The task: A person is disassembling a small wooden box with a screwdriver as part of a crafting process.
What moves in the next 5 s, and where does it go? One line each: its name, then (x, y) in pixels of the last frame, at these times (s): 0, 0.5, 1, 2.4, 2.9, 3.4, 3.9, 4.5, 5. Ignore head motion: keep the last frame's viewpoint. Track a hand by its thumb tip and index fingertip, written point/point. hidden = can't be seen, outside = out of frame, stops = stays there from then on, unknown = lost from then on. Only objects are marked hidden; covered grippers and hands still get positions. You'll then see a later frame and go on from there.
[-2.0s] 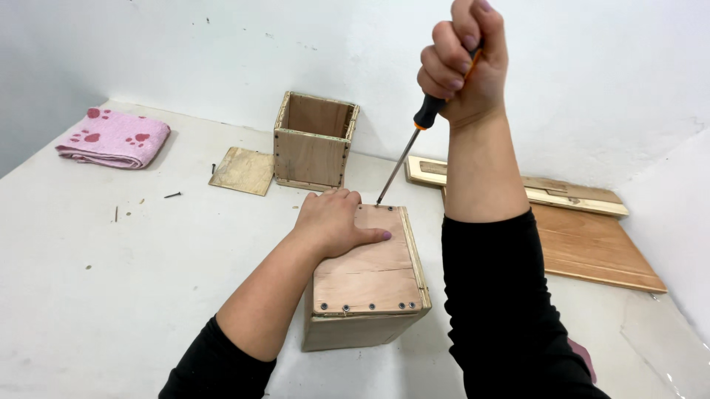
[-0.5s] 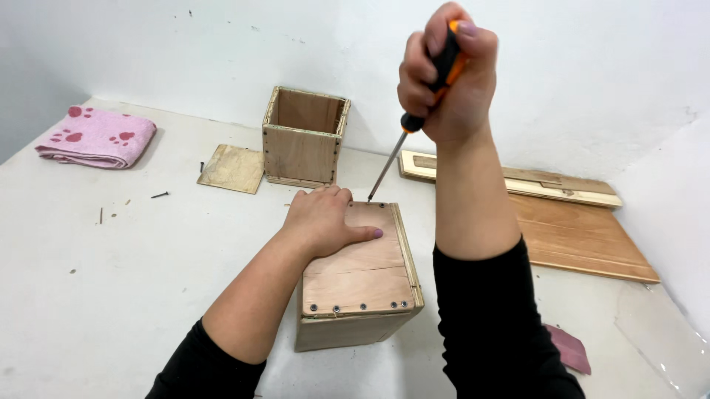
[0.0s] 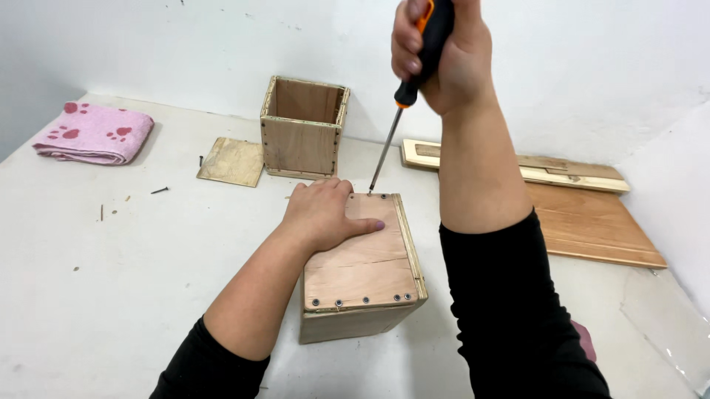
black and orange screwdriver: (407, 93) (407, 87) (425, 102) (427, 107) (424, 104) (423, 89) (426, 81) (427, 87) (428, 81)
right hand: outside/(421, 21) (410, 1)/(407, 13) outside/(465, 18) outside/(458, 40) outside/(458, 32) outside/(445, 11) outside outside/(447, 11) outside

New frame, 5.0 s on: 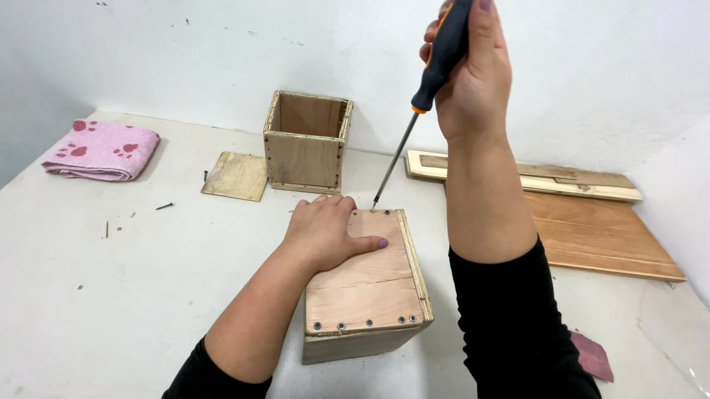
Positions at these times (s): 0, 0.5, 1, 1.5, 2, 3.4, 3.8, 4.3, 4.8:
black and orange screwdriver: (424, 99) (449, 109) (468, 176) (417, 225) (418, 223) (502, 152) (469, 129) (421, 126) (422, 125)
dark screw: (374, 205) (378, 204) hidden hidden hidden (431, 324) stops
left hand: (387, 241)/(351, 220) (383, 211)/(373, 213) (377, 200)/(368, 200) (369, 203)/(364, 202) (368, 175)/(355, 192) (399, 181)/(362, 208) (375, 194)/(360, 210) (413, 93)/(406, 53) (458, 66)/(457, 29)
right hand: outside/(456, 9) (468, 37)/(471, 34) (438, 186)/(449, 162) (393, 225)/(396, 214) (397, 226)/(400, 215) (577, 122)/(553, 81) (541, 89)/(493, 52) (469, 66)/(413, 72) (432, 113)/(426, 84)

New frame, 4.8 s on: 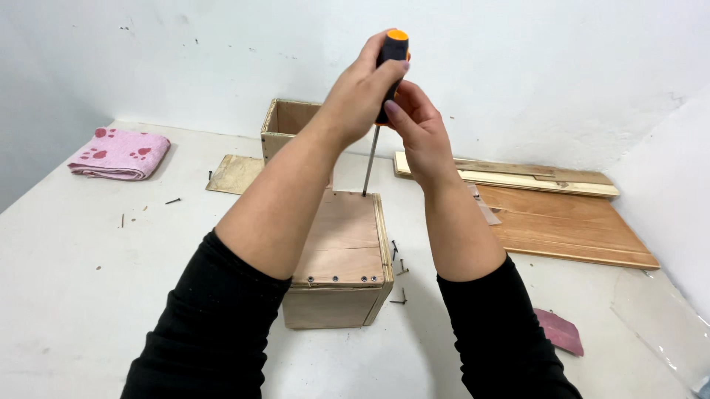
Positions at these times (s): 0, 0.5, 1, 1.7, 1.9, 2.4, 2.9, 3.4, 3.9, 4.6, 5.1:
black and orange screwdriver: (382, 113) (384, 111) (393, 110) (379, 109) (381, 108) (379, 107) (384, 108) (389, 107) (312, 132) (274, 203) (390, 210)
dark screw: (364, 194) (365, 192) (364, 193) (365, 192) (364, 191) (365, 191) (365, 189) (365, 190) (359, 191) (411, 210) hidden
left hand: (399, 63)/(404, 36) (397, 68)/(408, 46) (400, 65)/(400, 46) (411, 71)/(379, 49) (401, 51)/(404, 21) (409, 69)/(393, 41) (436, 68)/(402, 12) (403, 59)/(418, 29) (368, 125)/(374, 91) (331, 202)/(339, 179) (430, 184)/(410, 120)
right hand: (389, 103)/(385, 81) (389, 112)/(380, 97) (407, 103)/(388, 93) (387, 103)/(388, 70) (383, 97)/(384, 67) (393, 99)/(393, 71) (378, 94)/(395, 70) (400, 90)/(382, 77) (358, 190)/(371, 194) (407, 207)/(406, 198) (428, 244)/(407, 215)

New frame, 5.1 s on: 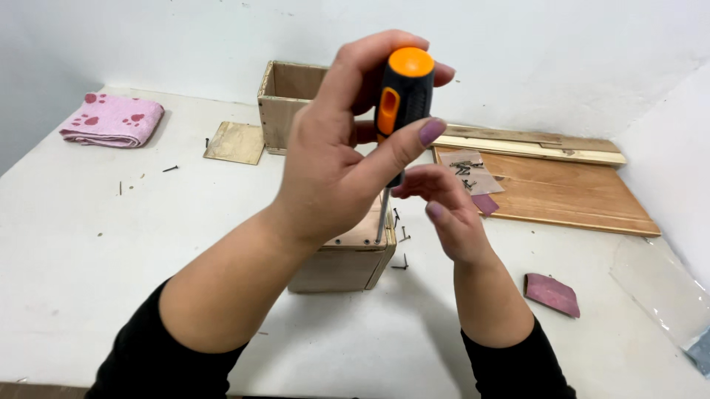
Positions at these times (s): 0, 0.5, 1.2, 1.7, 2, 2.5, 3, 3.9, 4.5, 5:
black and orange screwdriver: (395, 155) (417, 155) (437, 159) (432, 154) (427, 168) (423, 166) (418, 166) (409, 153) (379, 119) (354, 142)
dark screw: (377, 242) (378, 244) (376, 248) (372, 261) (372, 262) (369, 260) (371, 260) (374, 258) (376, 242) (376, 241)
left hand: (437, 125)/(417, 53) (472, 124)/(458, 62) (509, 131)/(493, 39) (501, 128)/(493, 63) (490, 134)/(485, 82) (486, 131)/(476, 79) (494, 132)/(478, 86) (436, 112)/(467, 37) (447, 110)/(400, 46) (424, 139)/(389, 64)
right hand: (431, 204)/(410, 176) (401, 183)/(389, 202) (404, 163)/(433, 106) (438, 150)/(424, 108) (436, 161)/(423, 120) (430, 160)/(421, 119) (433, 160)/(409, 164) (431, 142)/(423, 116) (375, 245)/(381, 243) (387, 243)/(390, 241)

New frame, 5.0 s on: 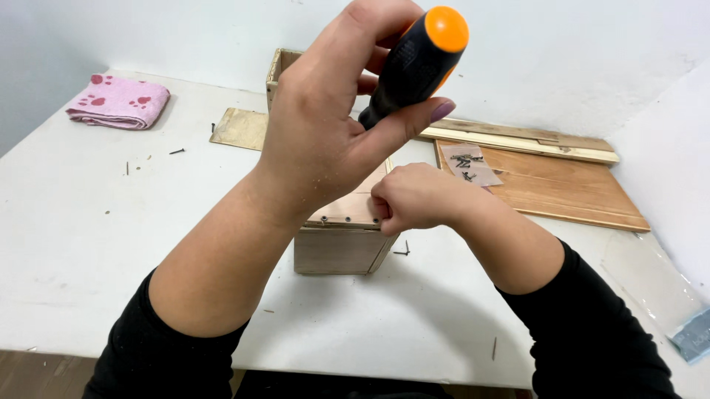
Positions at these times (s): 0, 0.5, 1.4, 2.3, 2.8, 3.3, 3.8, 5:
black and orange screwdriver: (383, 102) (372, 93) (386, 98) (412, 132) (409, 139) (407, 135) (431, 127) hidden
dark screw: (384, 218) (385, 217) (388, 217) (414, 248) stops
dark screw: (375, 221) (375, 221) (375, 221) (375, 221) (390, 217) (385, 217) (391, 213) hidden
left hand: (446, 102)/(421, 27) (427, 89)/(393, 21) (435, 95)/(401, 29) (457, 115)/(427, 52) (459, 112)/(435, 64) (457, 109)/(430, 66) (484, 107)/(450, 68) (482, 38)/outside
right hand: (394, 222)/(397, 220) (398, 223)/(394, 220) (400, 214)/(395, 226) (421, 253)/(419, 252) (383, 189)/(379, 189) (375, 184)/(365, 205) (417, 118)/(412, 81) (420, 92)/(436, 66)

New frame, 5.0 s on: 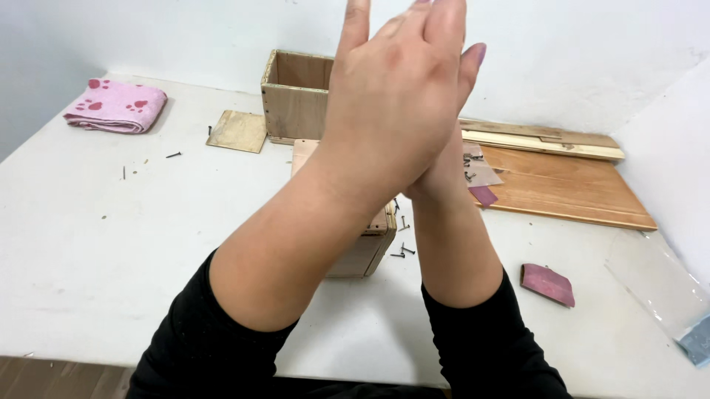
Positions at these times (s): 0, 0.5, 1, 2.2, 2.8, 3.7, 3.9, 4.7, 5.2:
black and orange screwdriver: hidden (395, 122) (420, 125) (422, 145) (428, 136) (412, 129) (445, 130) (442, 137) (394, 119)
dark screw: hidden (370, 232) (371, 231) (370, 233) (376, 236) (374, 235) (375, 236) (379, 238) (358, 218)
left hand: (475, 47)/outside (447, 56)/(402, 38) (457, 99)/(468, 47) (468, 98)/(505, 63) (499, 96)/(455, 65) (466, 85)/(424, 61) (483, 99)/(454, 41) (508, 117)/(456, 54) (343, 221)/(338, 187)
right hand: (415, 100)/(431, 73) (380, 126)/(401, 63) (423, 127)/(424, 138) (417, 158)/(406, 156) (399, 133)/(416, 141) (387, 129)/(382, 104) (388, 128)/(396, 100) (432, 108)/(416, 91) (384, 92)/(371, 83)

